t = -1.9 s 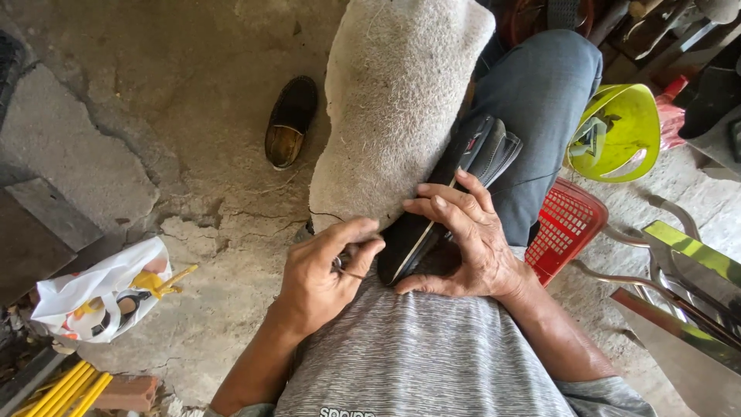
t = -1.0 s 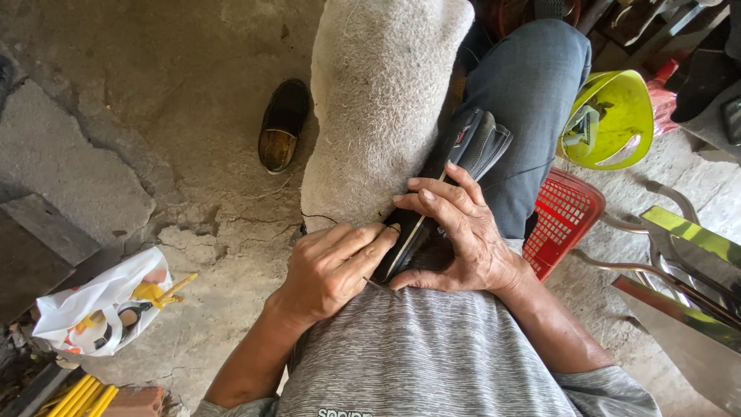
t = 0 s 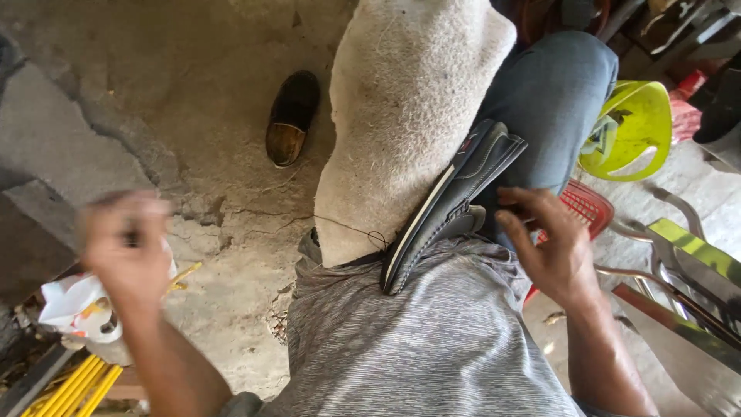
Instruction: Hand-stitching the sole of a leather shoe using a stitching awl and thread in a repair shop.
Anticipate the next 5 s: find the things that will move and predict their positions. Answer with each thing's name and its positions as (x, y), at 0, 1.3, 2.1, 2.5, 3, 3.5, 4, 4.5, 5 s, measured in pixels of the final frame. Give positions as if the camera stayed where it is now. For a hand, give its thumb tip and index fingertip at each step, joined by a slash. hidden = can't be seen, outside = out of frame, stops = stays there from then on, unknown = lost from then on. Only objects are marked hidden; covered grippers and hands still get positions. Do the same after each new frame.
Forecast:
dark leather loafer with white sole trim: (449, 203) (458, 194) (473, 199) (547, 230) (564, 228) (559, 230) (535, 156) (512, 142) (516, 142)
stitching awl: (130, 237) (370, 303) (425, 313) (510, 284) (618, 316) (605, 315) (432, 261) (449, 234) (460, 232)
black stitching thread: (353, 229) (332, 234) (348, 237) (378, 218) (438, 218) (430, 216) (412, 214) (373, 204) (384, 206)
left hand: (157, 208)/(155, 204) (387, 269)/(400, 255) (478, 301)/(460, 244) (529, 288)/(559, 250) (590, 329)/(648, 319) (575, 330)/(635, 316) (420, 273)/(460, 253) (422, 247)/(458, 230) (433, 250)/(471, 230)
right hand: (502, 221)/(504, 195) (630, 71)/(626, 111) (451, 284)/(480, 241) (535, 308)/(655, 260) (566, 317)/(667, 250) (549, 312)/(645, 251) (536, 240)/(513, 197) (523, 238)/(558, 198) (530, 227)/(468, 180)

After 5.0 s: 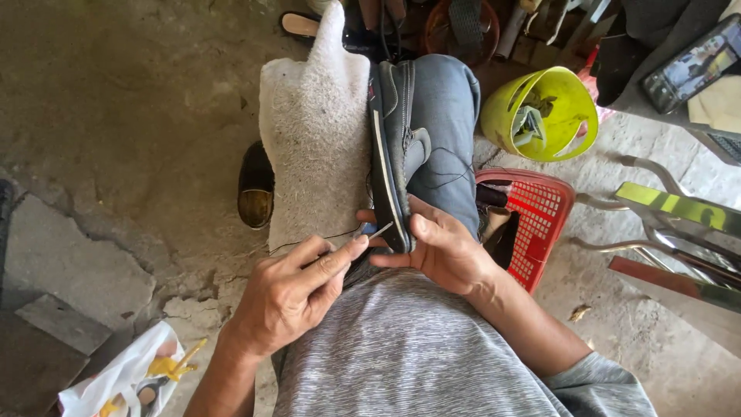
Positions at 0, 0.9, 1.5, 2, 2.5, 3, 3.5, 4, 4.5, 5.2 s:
dark leather loafer with white sole trim: (396, 156) (392, 146) (391, 139) (388, 137) (361, 190) (357, 189) (352, 191) (364, 233) (363, 237) (370, 234)
stitching awl: (359, 243) (347, 234) (344, 227) (334, 230) (259, 270) (249, 268) hidden hidden hidden hidden
black stitching thread: (313, 240) (449, 164) (449, 164) (449, 164) (467, 166) (419, 182) (370, 199) (322, 216) stops
left hand: (344, 265)/(362, 238) (334, 244)/(361, 224) (334, 238)/(360, 218) (324, 239)/(347, 218) (278, 273)/(292, 251) (275, 267)/(287, 245) (274, 270)/(283, 242) unknown
right hand: (415, 223)/(376, 199) (377, 224)/(369, 202) (374, 222)/(367, 203) (361, 230)/(367, 196) (592, 134)/(586, 126) (474, 191)/(453, 194) (389, 177)/(374, 177) (382, 249)/(375, 263) (376, 254)/(373, 267) (377, 255)/(369, 269)

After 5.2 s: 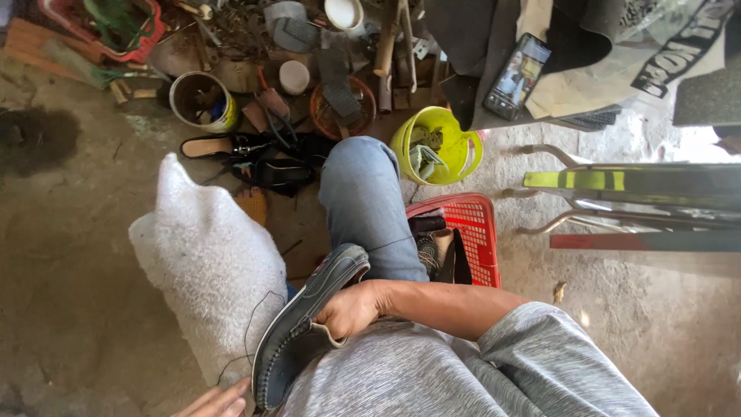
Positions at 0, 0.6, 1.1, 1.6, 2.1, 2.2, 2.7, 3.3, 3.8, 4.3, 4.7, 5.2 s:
dark leather loafer with white sole trim: (303, 324) (305, 330) (298, 321) (294, 316) (290, 319) (290, 319) (288, 318) (301, 319) (301, 319) (288, 323) (267, 334) (289, 336)
black stitching thread: (250, 330) (251, 340) (231, 364) (227, 370) (223, 380) (222, 379) (195, 390) (211, 380) (241, 367) (262, 350) (206, 381) (200, 382)
left hand: (244, 403)/(248, 378) (247, 404)/(261, 391) (270, 399)/(260, 394) outside outside (237, 411)/(236, 396) outside outside outside (259, 396)/(250, 416) outside (267, 404)/(261, 401)
right hand: (320, 339)/(319, 355) (338, 324)/(332, 345) (324, 323)/(323, 338) (315, 332)/(308, 323) (317, 280)/(314, 270) (304, 312)/(308, 288) outside/(231, 386) (335, 312)/(329, 299) (367, 293)/(388, 309) (374, 261)/(365, 213) outside/(247, 398) outside/(297, 336)

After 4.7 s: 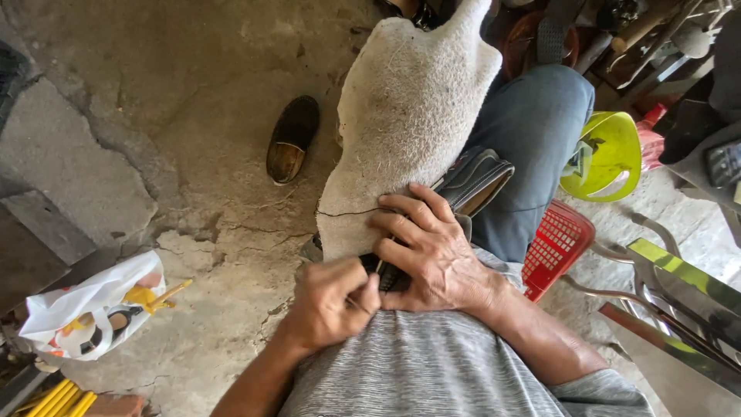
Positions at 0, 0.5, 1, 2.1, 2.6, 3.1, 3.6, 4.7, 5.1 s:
dark leather loafer with white sole trim: (442, 214) (474, 232) (505, 243) (532, 248) (471, 225) (437, 213) stops
stitching awl: (351, 301) (405, 314) (477, 306) (527, 325) (349, 295) (94, 272) hidden (340, 305) (336, 293)
black stitching thread: (347, 213) (371, 213) (371, 213) (421, 216) (348, 218) (356, 242) (385, 241) (322, 255) (319, 251)
left hand: (377, 279)/(355, 299) (444, 277)/(430, 270) (491, 276)/(521, 262) (548, 273)/(558, 281) (387, 320)/(365, 317) (90, 235)/(85, 254) (359, 258)/(369, 249) (359, 278)/(373, 262) (358, 270)/(373, 266)
right hand: (362, 291)/(379, 254) (439, 333)/(536, 242) (488, 351)/(609, 254) (519, 357)/(635, 248) (417, 313)/(456, 214) (487, 208)/(490, 181) (485, 231)/(492, 236) (490, 217)/(500, 235) (479, 209)/(513, 227)

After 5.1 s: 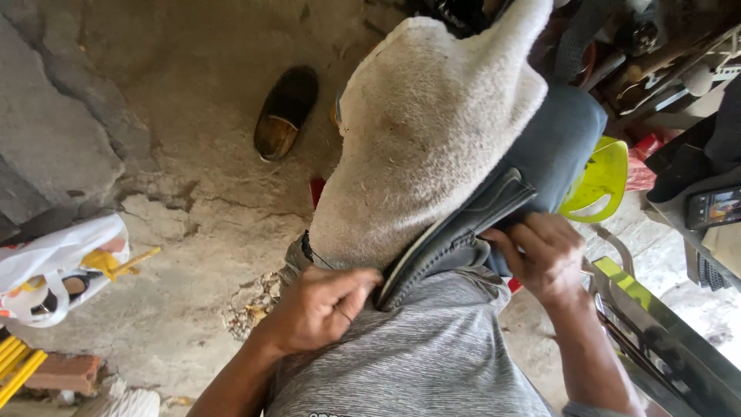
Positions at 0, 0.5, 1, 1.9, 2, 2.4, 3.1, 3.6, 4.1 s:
dark leather loafer with white sole trim: (452, 237) (516, 274) (564, 270) (568, 275) (570, 276) (602, 314) (487, 207) (481, 195) (479, 192)
stitching awl: (340, 313) (476, 398) (596, 340) (627, 362) (630, 365) (561, 369) (381, 253) (377, 243) (373, 241)
black stitching thread: (318, 257) (377, 297) (641, 320) (510, 272) (511, 274) (553, 320) (506, 223) (488, 210) (485, 208)
left hand: (365, 292)/(380, 286) (520, 385)/(514, 333) (568, 356)/(611, 333) (596, 371)/(644, 366) (599, 373)/(646, 369) (517, 381)/(576, 376) (363, 258)/(402, 248) (358, 254)/(399, 237) (355, 251)/(391, 231)
right hand: (488, 233)/(517, 254) (490, 345)/(576, 331) (543, 338)/(638, 308) (538, 342)/(625, 291) (538, 342)/(629, 293) (555, 379)/(646, 343) (436, 285)/(417, 231) (426, 246)/(411, 215) (417, 241)/(405, 210)

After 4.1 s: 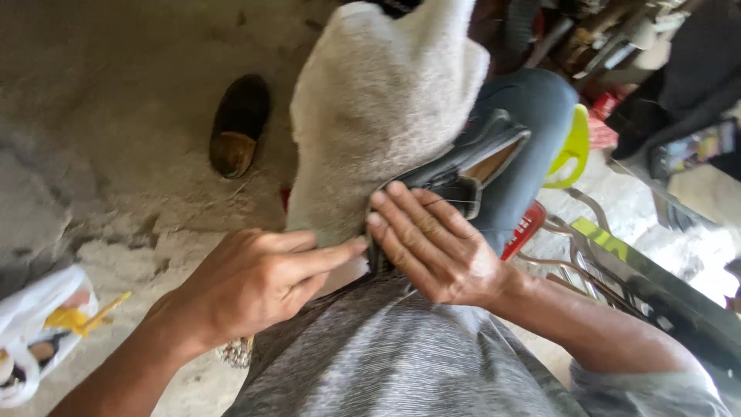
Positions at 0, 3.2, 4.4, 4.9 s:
dark leather loafer with white sole trim: (446, 185) hidden (432, 192) (435, 196)

